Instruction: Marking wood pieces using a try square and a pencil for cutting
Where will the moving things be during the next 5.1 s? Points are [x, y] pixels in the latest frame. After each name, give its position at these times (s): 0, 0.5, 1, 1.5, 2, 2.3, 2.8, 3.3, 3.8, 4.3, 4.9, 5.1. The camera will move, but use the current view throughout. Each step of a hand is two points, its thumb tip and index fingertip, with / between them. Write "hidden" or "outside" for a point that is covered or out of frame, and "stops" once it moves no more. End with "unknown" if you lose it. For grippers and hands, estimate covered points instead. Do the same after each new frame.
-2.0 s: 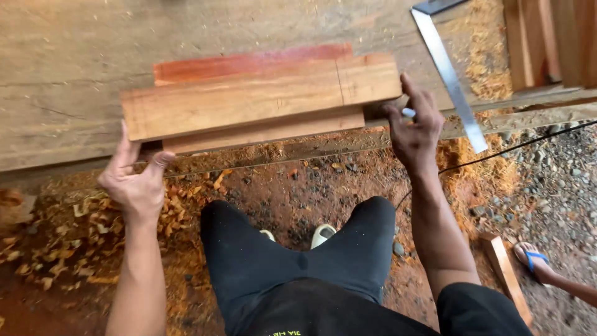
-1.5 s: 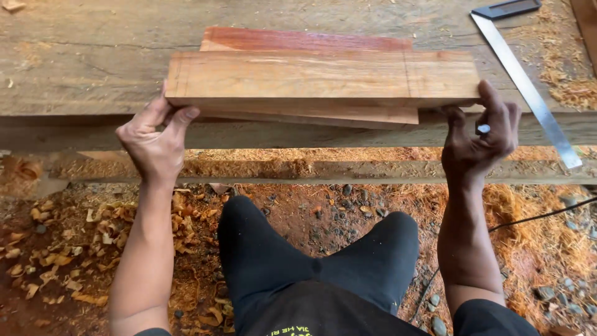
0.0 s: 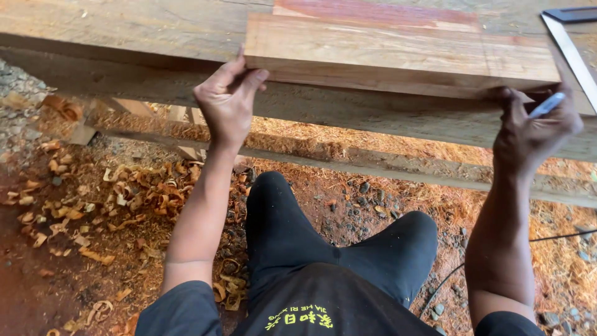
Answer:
long light-brown wooden board: [401, 54] [418, 56] [417, 59] [419, 65] [418, 68] [413, 65] [411, 62] [410, 61] [410, 62] [412, 61] [425, 66] [421, 61]
clear ballpoint pen with black tip: [546, 106] [551, 116] [548, 113] [545, 120] [542, 130] [533, 129] [501, 135] [502, 134] [501, 134] [505, 134] [571, 144] [569, 137]
left hand: [263, 69]/[259, 60] [275, 80]/[268, 66] [275, 80]/[264, 61] [277, 82]/[270, 68] [282, 86]/[276, 70] [281, 86]/[273, 68] [283, 85]/[274, 68] [282, 86]/[274, 68] [282, 86]/[275, 69] [285, 84]/[276, 66] [295, 72]/[287, 47] [286, 56]/[284, 49]
right hand: [509, 79]/[515, 92] [511, 84]/[566, 84] [511, 88]/[542, 89] [506, 91]/[546, 92] [503, 107]/[511, 127] [510, 94]/[500, 118] [518, 99]/[497, 115] [513, 104]/[499, 112] [516, 97]/[508, 111] [516, 102]/[505, 109] [536, 113]/[558, 99] [523, 102]/[581, 81]

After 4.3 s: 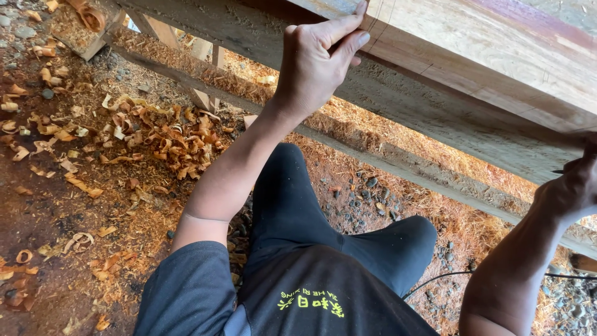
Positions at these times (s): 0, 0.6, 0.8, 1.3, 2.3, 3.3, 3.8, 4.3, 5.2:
long light-brown wooden board: [509, 58] [554, 70] [570, 65] [558, 72] [542, 70] [552, 67] outside stops
metal try square with black handle: outside outside outside outside outside outside [519, 141] [476, 54] [587, 143]
clear ballpoint pen with black tip: [561, 172] outside outside outside outside outside [456, 248] [473, 213] [532, 257]
left hand: [366, 37]/[367, 11] [382, 27]/outside [383, 2]/outside [364, 9]/outside [458, 55]/[460, 4] [457, 52]/[475, 0] [510, 140]/outside outside outside
right hand: [590, 142]/[575, 145] outside outside outside outside outside [460, 228]/[443, 207] [479, 195]/[466, 179] [540, 263]/[516, 240]

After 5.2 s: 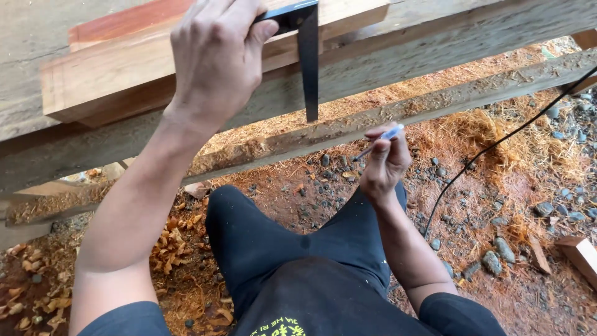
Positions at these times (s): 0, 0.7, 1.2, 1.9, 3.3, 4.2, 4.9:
metal try square with black handle: [309, 51] [293, 60] [297, 58] [295, 63] [156, 137] [253, 73] [257, 79]
clear ballpoint pen with black tip: [381, 141] [336, 128] [328, 103] [325, 104] [412, 101] [332, 132] [321, 131]
left hand: [270, 18]/[266, 12] [253, 26]/[244, 25] [260, 26]/[249, 27] [254, 35]/[245, 34] [79, 125]/[73, 123] [216, 46]/[207, 41] [223, 53]/[210, 52]
right hand: [383, 141]/[365, 138] [334, 137]/[339, 124] [325, 117]/[331, 102] [323, 118]/[327, 102] [418, 100]/[405, 104] [333, 142]/[331, 122] [323, 143]/[321, 125]

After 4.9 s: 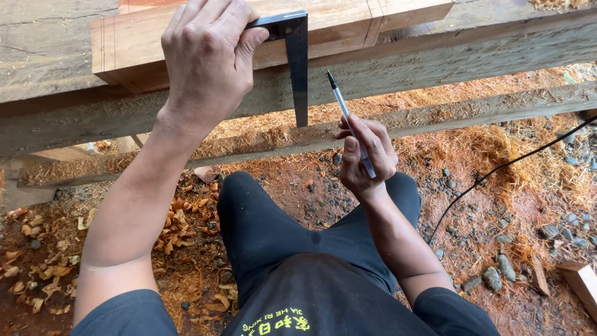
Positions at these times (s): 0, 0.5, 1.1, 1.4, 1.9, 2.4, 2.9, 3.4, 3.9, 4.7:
metal try square with black handle: [298, 58] [298, 59] [298, 60] [297, 62] [293, 59] [289, 61] [291, 54] [263, 65] [245, 76] [255, 69]
clear ballpoint pen with black tip: [350, 123] [349, 122] [343, 115] [333, 95] [323, 98] [323, 87] [337, 118] [355, 127] [337, 134] [324, 135]
left hand: [268, 25]/[255, 22] [263, 29]/[254, 23] [264, 30]/[254, 27] [261, 34]/[252, 31] [257, 30]/[249, 22] [254, 32]/[247, 28] [256, 19]/[244, 26] [219, 28]/[217, 34] [201, 37]/[197, 50] [221, 36]/[219, 31]
right hand: [350, 135]/[351, 116] [348, 135]/[349, 117] [341, 128]/[346, 111] [329, 112]/[337, 92] [319, 116]/[323, 96] [315, 106]/[324, 83] [336, 128]/[336, 115] [351, 144]/[358, 131] [335, 151]/[341, 139] [323, 151]/[328, 140]

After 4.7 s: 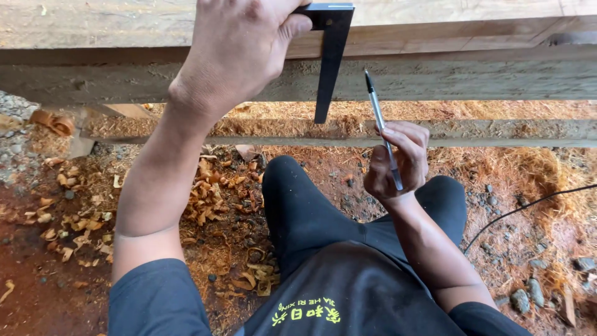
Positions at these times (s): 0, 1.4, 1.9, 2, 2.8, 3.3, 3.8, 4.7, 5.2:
metal try square with black handle: [333, 52] [323, 57] [326, 56] [327, 55] [326, 54] [327, 58] [328, 54] [325, 56] [318, 55]
clear ballpoint pen with black tip: [382, 129] [370, 121] [372, 115] [374, 112] [371, 108] [359, 94] [356, 104] [354, 98] [364, 155]
left hand: [310, 15]/[309, 10] [305, 20]/[295, 24] [305, 21]/[301, 22] [305, 20]/[300, 22] [303, 19]/[296, 21] [302, 23]/[302, 20] [305, 19]/[305, 17] [302, 21]/[304, 14] [292, 23]/[295, 14]
right hand: [377, 144]/[386, 134] [364, 138]/[373, 125] [367, 131]/[376, 117] [368, 128]/[378, 115] [366, 123]/[374, 110] [351, 112]/[363, 86] [351, 121]/[358, 97] [346, 117]/[354, 94] [363, 153]/[357, 150]

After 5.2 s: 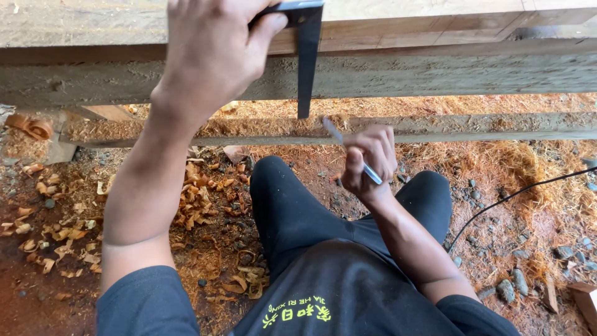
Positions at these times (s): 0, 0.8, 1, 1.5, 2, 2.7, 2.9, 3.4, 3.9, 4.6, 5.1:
long light-brown wooden board: [410, 11] [410, 11] [410, 11] [410, 11] [410, 11] outside outside outside outside outside outside
metal try square with black handle: [308, 49] [312, 205] [316, 213] [519, 184] [593, 29] outside outside outside outside outside outside
clear ballpoint pen with black tip: [353, 151] [387, 205] [356, 217] outside outside outside outside outside outside outside outside
left hand: [279, 13]/[282, 4] [287, 212]/[289, 209] [317, 224]/[317, 213] [426, 159]/[416, 158] [275, 106]/outside outside outside outside outside outside outside
right hand: [351, 150]/[346, 146] [361, 199]/[364, 201] [334, 220]/[336, 212] outside outside outside outside outside outside [529, 2]/outside outside

